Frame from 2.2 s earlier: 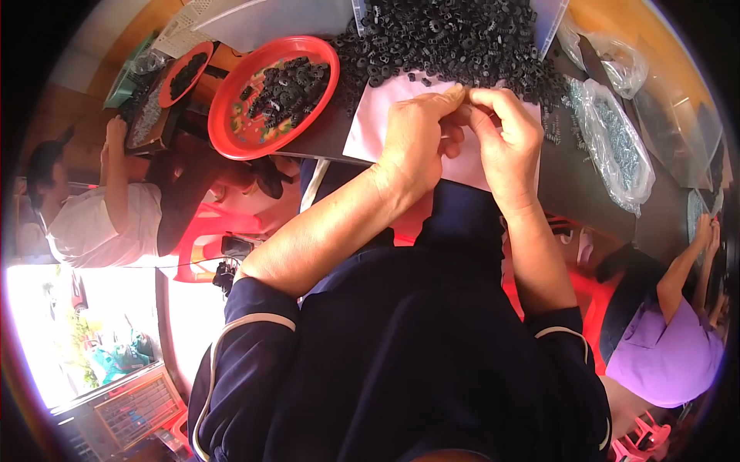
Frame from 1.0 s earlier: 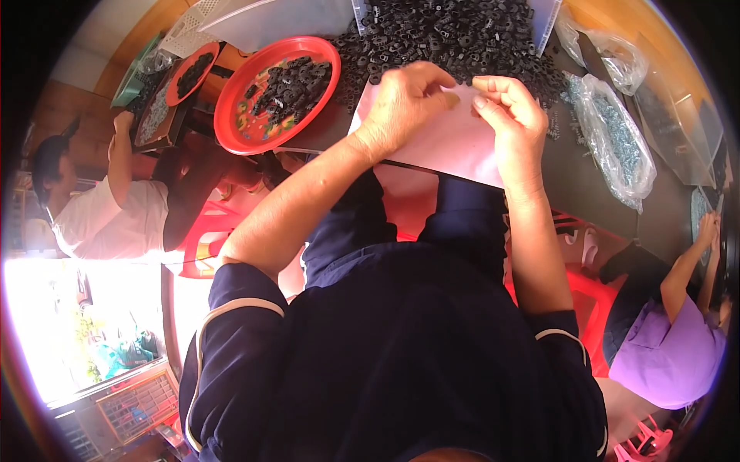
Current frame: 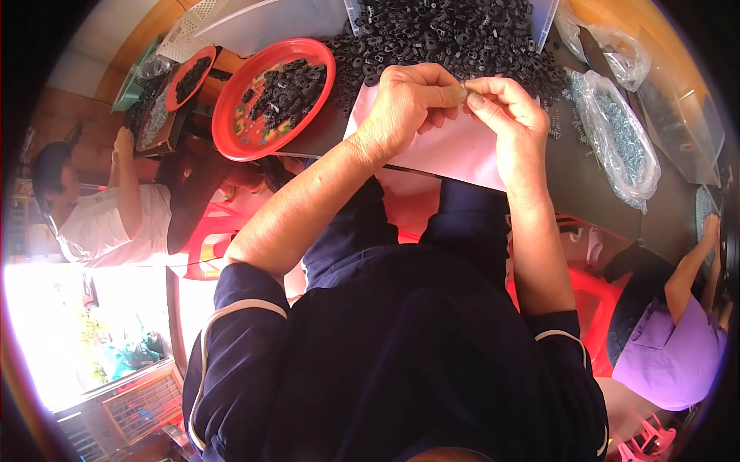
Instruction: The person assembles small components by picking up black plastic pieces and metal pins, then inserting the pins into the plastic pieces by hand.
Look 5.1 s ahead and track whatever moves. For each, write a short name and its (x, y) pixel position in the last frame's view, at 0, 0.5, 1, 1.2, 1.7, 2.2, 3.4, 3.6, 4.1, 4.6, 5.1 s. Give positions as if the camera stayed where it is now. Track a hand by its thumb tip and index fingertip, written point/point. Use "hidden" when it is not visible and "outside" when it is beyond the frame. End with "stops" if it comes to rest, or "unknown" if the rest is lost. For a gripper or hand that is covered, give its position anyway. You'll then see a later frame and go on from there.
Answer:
black plastic buckle piece: hidden hidden (415, 97) (423, 96) (433, 107) (434, 113) (408, 103) (406, 102) (381, 92) (388, 97) (396, 102)
small metal pin: (464, 85) (468, 91) (470, 89) (465, 91) (454, 100) (437, 114) hidden hidden hidden hidden hidden
left hand: (461, 90)/(459, 104) (436, 53)/(419, 46) (404, 111)/(403, 97) (422, 109)/(410, 88) (432, 118)/(430, 112) (433, 123)/(433, 116) (408, 111)/(407, 104) (406, 109)/(405, 104) (374, 96)/(380, 93) (382, 100)/(387, 96) (392, 106)/(394, 100)
right hand: (475, 96)/(468, 86) (481, 93)/(473, 88) (482, 90)/(474, 86) (475, 94)/(471, 90) (463, 100)/(457, 94) (441, 115)/(441, 106) (433, 84)/(424, 79) (437, 95)/(425, 86) (447, 95)/(443, 86) (446, 97)/(441, 93) (444, 99)/(433, 97)

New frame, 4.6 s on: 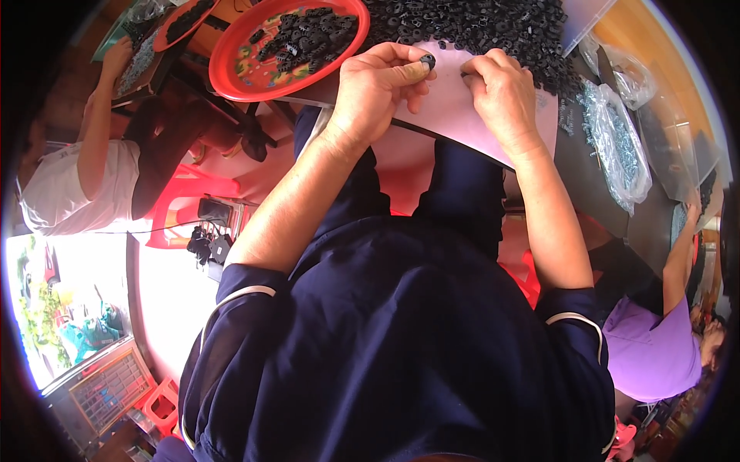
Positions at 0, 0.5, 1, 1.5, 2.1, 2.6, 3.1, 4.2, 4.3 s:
black plastic buckle piece: (428, 61) (434, 67) (447, 52) (459, 77) (455, 81) (459, 81) stops
left hand: (422, 62)/(425, 60) (430, 71)/(431, 65) (443, 58)/(444, 53) (455, 80)/(456, 76) stops
right hand: (474, 76)/(470, 71) (473, 77)/(464, 72) (470, 87)/(460, 82) (483, 75)/(473, 56) (469, 77)/(461, 58) (475, 76)/(463, 54) (479, 74)/(466, 56) (466, 75)/(455, 59) (469, 75)/(456, 58)

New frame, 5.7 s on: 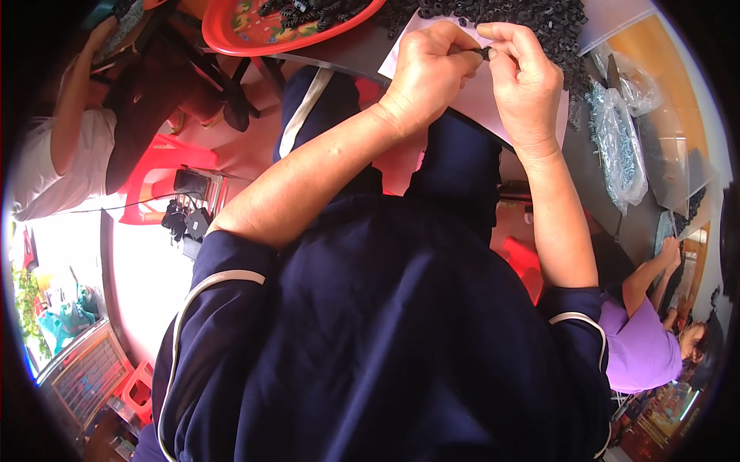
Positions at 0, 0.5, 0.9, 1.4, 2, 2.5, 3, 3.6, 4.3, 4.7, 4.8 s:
small black plastic insert: (487, 52) (489, 51) (487, 52) (488, 52) (489, 52) (488, 53) (487, 54) (482, 53) (480, 50) (473, 40) (472, 37)
right hand: (494, 48)/(485, 28) (499, 47)/(493, 29) (500, 52)/(486, 39) (495, 58)/(477, 44) (499, 52)/(494, 32) (498, 58)/(483, 46) (492, 50)/(491, 31) (492, 53)/(487, 40) (487, 52)/(478, 38) (484, 43)/(471, 32) (484, 39)/(472, 28)

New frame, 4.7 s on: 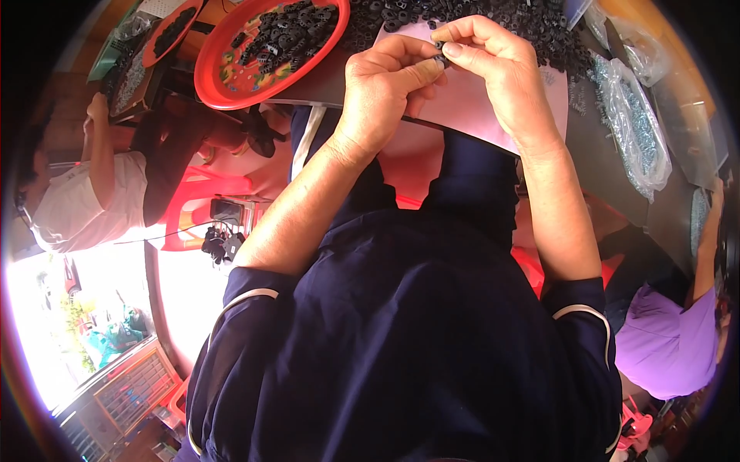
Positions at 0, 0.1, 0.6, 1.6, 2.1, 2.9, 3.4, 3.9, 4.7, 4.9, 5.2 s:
black plastic buckle piece: (442, 61) (445, 62) (429, 46) (430, 46) (428, 45) (448, 51) hidden hidden hidden hidden hidden
small black plastic insert: (439, 45) (438, 42) (449, 46) (439, 41) (445, 43) (525, 91) (552, 92) (553, 100) (507, 81) (515, 90) (515, 90)
small metal pin: hidden hidden hidden hidden hidden hidden hidden hidden hidden (479, 45) (469, 27)
left hand: (437, 63)/(437, 58) (439, 64)/(440, 61) (421, 47)/(429, 48) (420, 48)/(429, 46) (421, 50)/(427, 45) (440, 49)/(447, 42) (433, 50)/(445, 43) (490, 59)/(491, 51) (467, 75)/(461, 73) (467, 42)/(464, 51) (453, 21)/(457, 32)
right hand: (451, 46)/(437, 37) (450, 41)/(436, 33) (461, 40)/(446, 29) (452, 38)/(439, 30) (461, 40)/(448, 30) (534, 93)/(527, 81) (557, 99)/(557, 84) (563, 105)/(563, 92) (513, 79)/(507, 68) (496, 50)/(491, 38) (480, 36)/(470, 21)

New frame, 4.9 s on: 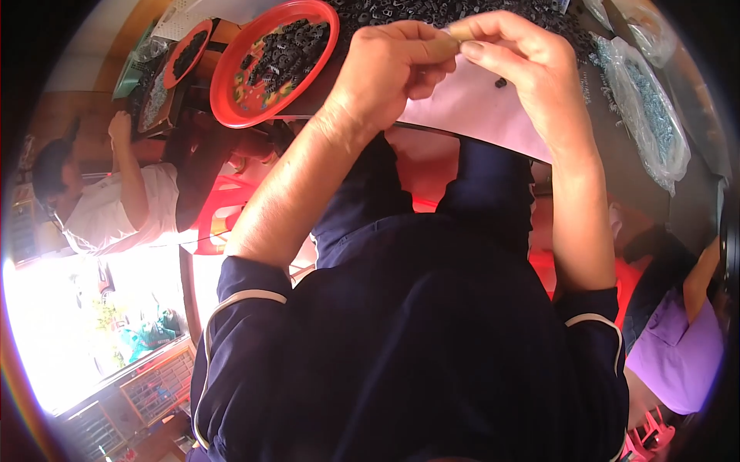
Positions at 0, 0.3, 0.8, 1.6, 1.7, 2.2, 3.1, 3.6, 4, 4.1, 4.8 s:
small black plastic insert: (501, 83) (501, 83) (501, 83) hidden hidden hidden hidden (440, 57) stops
black plastic buckle piece: hidden hidden (432, 59) (437, 72) (435, 73) (428, 67) (439, 65) stops
small metal pin: (459, 43) (444, 26) (472, 50) (442, 66) (439, 68) hidden hidden hidden hidden hidden hidden
left hand: (449, 42)/(449, 51) (428, 23)/(435, 33) (427, 65)/(428, 56) (433, 74)/(436, 73) (430, 75)/(433, 73) (422, 67)/(424, 70) (435, 70)/(437, 63) stops
right hand: (474, 45)/(468, 33) (453, 33)/(442, 20) (481, 45)/(479, 38) (449, 64)/(450, 57) (446, 66)/(449, 60) (480, 63)/(476, 54) (482, 72)/(478, 65) (450, 51)/(434, 38) stops

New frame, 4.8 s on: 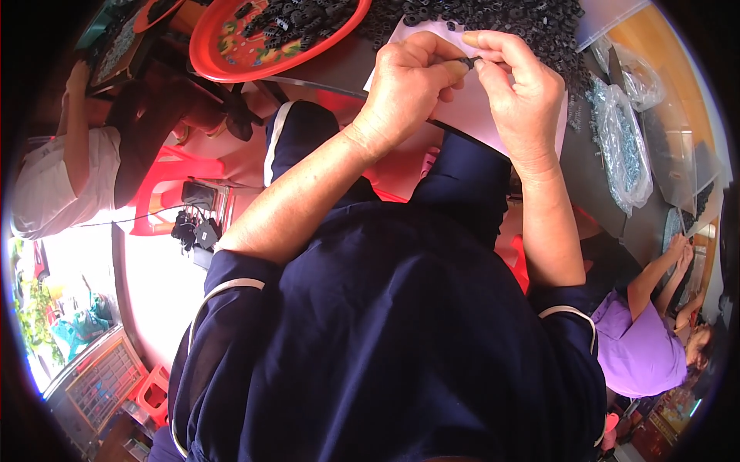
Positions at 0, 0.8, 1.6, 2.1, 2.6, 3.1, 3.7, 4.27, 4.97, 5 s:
black plastic buckle piece: (467, 64) (468, 63) (461, 58) (462, 63) (460, 57) (472, 63) (478, 86) (463, 87) hidden hidden
left hand: (462, 69)/(462, 67) (458, 67)/(458, 65) (456, 65)/(455, 62) (457, 67)/(456, 66) (454, 62)/(453, 63) (463, 62)/(466, 72) (467, 77)/(473, 98) (460, 79)/(456, 92) outside outside
right hand: (486, 60)/(476, 39) (483, 59)/(460, 35) (470, 69)/(468, 46) (470, 73)/(466, 44) (459, 78)/(469, 44) (464, 78)/(482, 52) (468, 98)/(483, 72) (449, 102)/(465, 76) (533, 101)/(535, 90) (535, 104)/(536, 91)

